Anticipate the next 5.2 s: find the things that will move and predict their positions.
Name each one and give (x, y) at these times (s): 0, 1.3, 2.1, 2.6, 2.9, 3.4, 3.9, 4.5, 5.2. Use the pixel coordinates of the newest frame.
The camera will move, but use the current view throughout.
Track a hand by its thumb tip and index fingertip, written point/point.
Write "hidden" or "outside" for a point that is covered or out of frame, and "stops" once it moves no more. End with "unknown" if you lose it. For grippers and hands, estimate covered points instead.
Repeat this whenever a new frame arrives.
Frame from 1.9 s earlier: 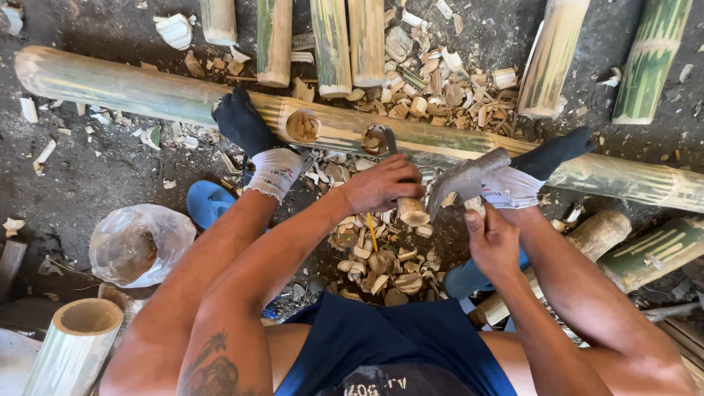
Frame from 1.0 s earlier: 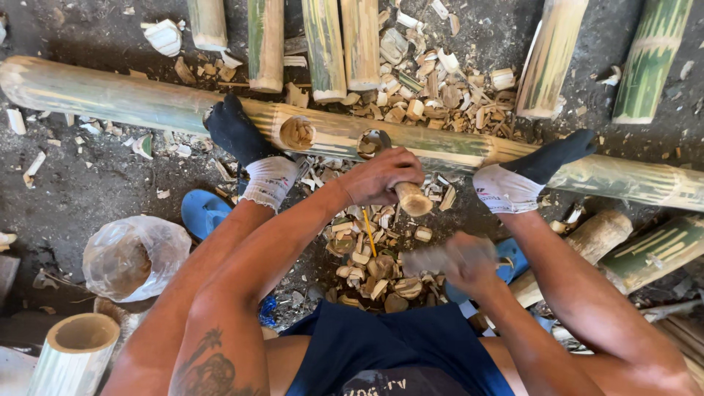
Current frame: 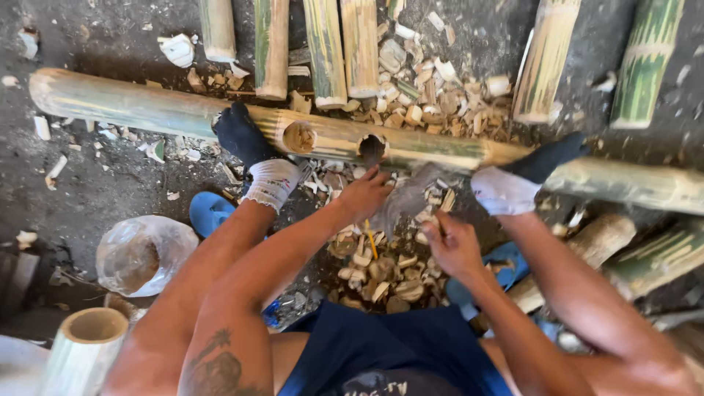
claw hammer with wooden handle: (424, 218) (406, 236) (357, 231) (353, 246) (402, 189) (425, 193) (441, 201) (429, 232) (409, 257)
chisel with wooden handle: (380, 189) (361, 175) (356, 170) (359, 164) (390, 160) (376, 147) (371, 194) (367, 189) (369, 184)
left hand: (372, 202)/(384, 193) (367, 189)/(371, 165) (363, 187)/(370, 157) (360, 184)/(368, 154) (379, 171)/(385, 145) (379, 164)/(382, 137) (369, 203)/(384, 191) (359, 189)/(381, 180) (360, 182)/(384, 172)
right hand: (423, 223)/(428, 219) (401, 250)/(430, 247) (352, 245)/(382, 234) (359, 269)/(382, 244) (394, 198)/(420, 191) (417, 202)/(426, 192) (440, 210)/(449, 221) (424, 239)/(439, 244) (399, 265)/(418, 250)

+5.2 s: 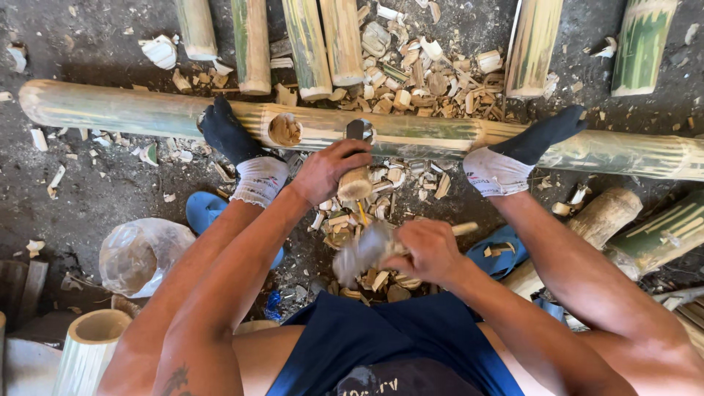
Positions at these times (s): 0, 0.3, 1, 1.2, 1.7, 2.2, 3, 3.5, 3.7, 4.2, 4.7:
claw hammer with wooden handle: (396, 244) (381, 199) (407, 173) (425, 191) (413, 220) (390, 182) (421, 164) (426, 172) (419, 187) (412, 201) (412, 201)
chisel with wooden handle: (354, 171) (360, 141) (366, 170) (362, 179) (361, 163) (365, 140) (358, 125) (371, 215) (373, 217) (353, 215) (353, 215)
left hand: (345, 169)/(369, 157) (358, 175)/(371, 150) (364, 180)/(380, 171) (354, 188)/(379, 179) (354, 174)/(376, 160) (363, 152)/(380, 133) (363, 147)/(365, 115) (359, 228)/(383, 215) (352, 221)/(381, 205) (363, 136)/(360, 135) (351, 122)/(349, 121)
right hand: (385, 253)/(406, 236) (375, 219)/(399, 217) (405, 183)/(415, 187) (422, 200)/(438, 206) (399, 226)/(420, 221) (382, 190)/(401, 187) (407, 174)/(416, 163) (427, 177)/(431, 192) (420, 192)/(426, 196) (390, 130)/(395, 124) (394, 112)/(400, 112)

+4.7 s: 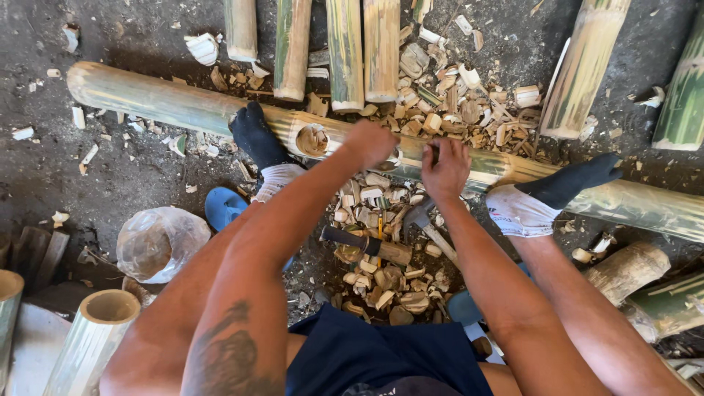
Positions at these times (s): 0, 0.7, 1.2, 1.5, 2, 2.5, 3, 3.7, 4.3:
claw hammer with wooden handle: (437, 239) (437, 239) (437, 239) (437, 239) (436, 235) (435, 232) (438, 225) (645, 307) outside
short green-streaked bamboo tube: (345, 51) (345, 51) (345, 51) (345, 51) (346, 113) (343, 105) (398, 132) (436, 241) (445, 226)
left hand: (382, 152)/(381, 151) (342, 133)/(343, 124) (315, 79)/(298, 43) (356, 88)/(309, 55) (355, 137)/(344, 128) (388, 114)/(345, 71) (420, 163)/(375, 96) (449, 228)/(403, 132) (466, 221)/(438, 110)
right hand: (427, 148)/(433, 148) (373, 169)/(378, 161) (371, 136)/(372, 138) (379, 136)/(377, 140) (393, 150)/(379, 149) (408, 207)/(412, 195) (439, 235)/(447, 223) (588, 232)/(611, 224) (592, 315)/(633, 300)

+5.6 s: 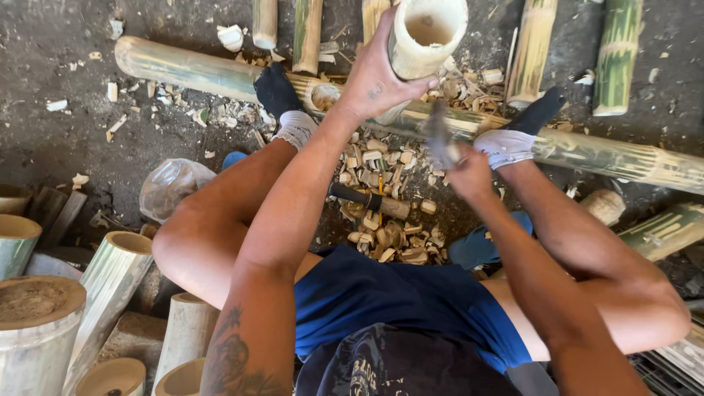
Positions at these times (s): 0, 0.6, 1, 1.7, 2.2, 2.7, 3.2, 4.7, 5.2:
claw hammer with wooden handle: (451, 152) (435, 173) (435, 173) (435, 173) (435, 173) (435, 173) (435, 173) (435, 173) (428, 169)
yellow pencil: (381, 181) (381, 181) (375, 156) (396, 146) (390, 145) (384, 115) (378, 85) (457, 22) (400, 70)
short green-streaked bamboo tube: (418, 53) (417, 8) outside (422, 2) (425, 12) (408, 81) (386, 95) (479, 24) outside
long bamboo pole with carved holes: (401, 114) (401, 114) (401, 114) (401, 114) (401, 114) (401, 114) (386, 107) (384, 125) (384, 125)
left hand: (437, 86)/(411, 7) (442, 79)/outside (448, 58)/outside (444, 74)/outside (438, 85)/outside (421, 139)/(407, 64) (390, 183)/(382, 144) (476, 112)/(466, 30) outside
right hand: (437, 154)/(442, 157) (371, 194)/(381, 197) (371, 157)/(379, 155) (389, 145)/(388, 134) (384, 147)/(380, 130) (410, 125)/(419, 114) (373, 87)/(375, 96) (463, 73)/(469, 55) (370, 83)/(392, 64)

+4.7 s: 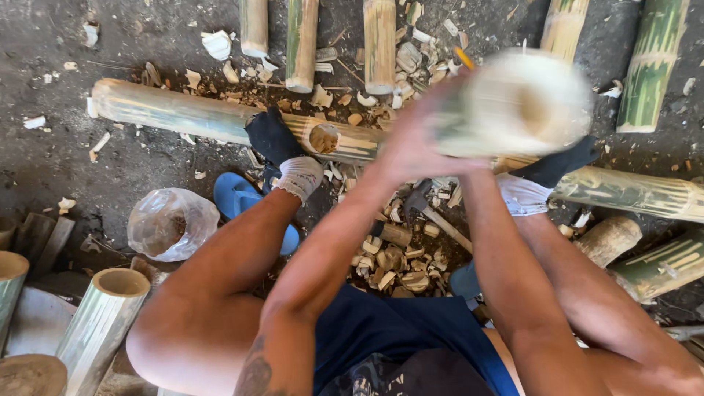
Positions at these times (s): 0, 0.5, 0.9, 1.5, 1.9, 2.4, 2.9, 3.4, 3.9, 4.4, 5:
claw hammer with wooden handle: (437, 219) (429, 205) (425, 198) (420, 189) (436, 204) (459, 150) (468, 158) (429, 200) (443, 264) (407, 186) (425, 200)
chisel with wooden handle: (385, 231) (385, 231) (385, 231) (376, 225) (392, 213) (403, 74) (391, 198) (394, 179) (390, 180) (378, 170) (373, 186)
yellow pencil: (464, 58) (401, 119) (378, 164) (369, 190) stops
short green-streaked bamboo tube: (495, 113) (370, 35) (336, 34) (341, 57) stops
left hand: (485, 169)/(476, 84) (349, 34)/(317, 5) (358, 73)/(317, 65) (357, 231)/(371, 216) (379, 219)/(392, 202) (416, 100)/(410, 64) (377, 210)/(405, 197) (394, 200)/(411, 174) (390, 197)/(402, 173) (386, 188)/(400, 162) (369, 195)/(392, 184)
right hand: (469, 108)/(476, 82) (365, 115)/(389, 90) (368, 170)/(357, 149) (410, 203)/(416, 182) (423, 205)/(429, 204) (447, 160)/(454, 149) (462, 176)/(467, 172) (428, 218)/(436, 219) (420, 231)/(429, 231) (400, 217)/(417, 212) (411, 223)/(424, 215)

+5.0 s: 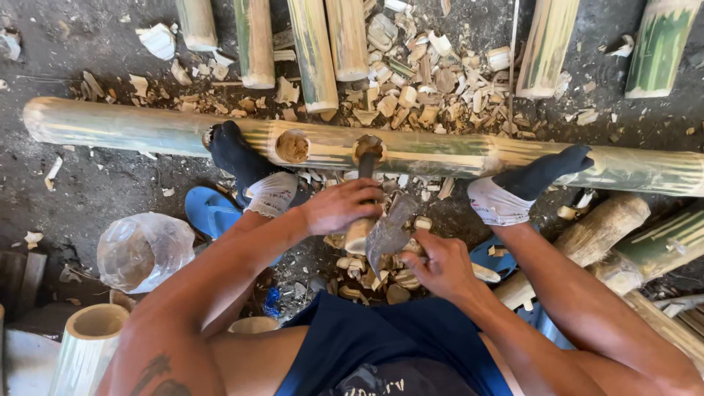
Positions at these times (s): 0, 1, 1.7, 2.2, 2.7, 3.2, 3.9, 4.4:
claw hammer with wooden handle: (416, 244) (385, 234) (412, 188) (467, 190) (439, 172) (415, 164) (405, 165) (402, 166)
chisel with wooden handle: (362, 209) (366, 185) (369, 164) (309, 127) (320, 141) (324, 144) (335, 159) (329, 148)
left hand: (358, 219)/(382, 209) (366, 207)/(376, 178) (377, 181)/(384, 146) (344, 131)/(336, 119) (351, 146)/(339, 131) (354, 145)/(341, 132) (360, 158)/(348, 140) (359, 150)/(342, 133)
right hand: (403, 257)/(417, 244) (363, 243)/(393, 239) (401, 193)/(409, 193) (464, 194)/(460, 206) (430, 179)/(438, 184) (405, 178)/(416, 177) (396, 181)/(415, 177) (392, 186)/(410, 175)

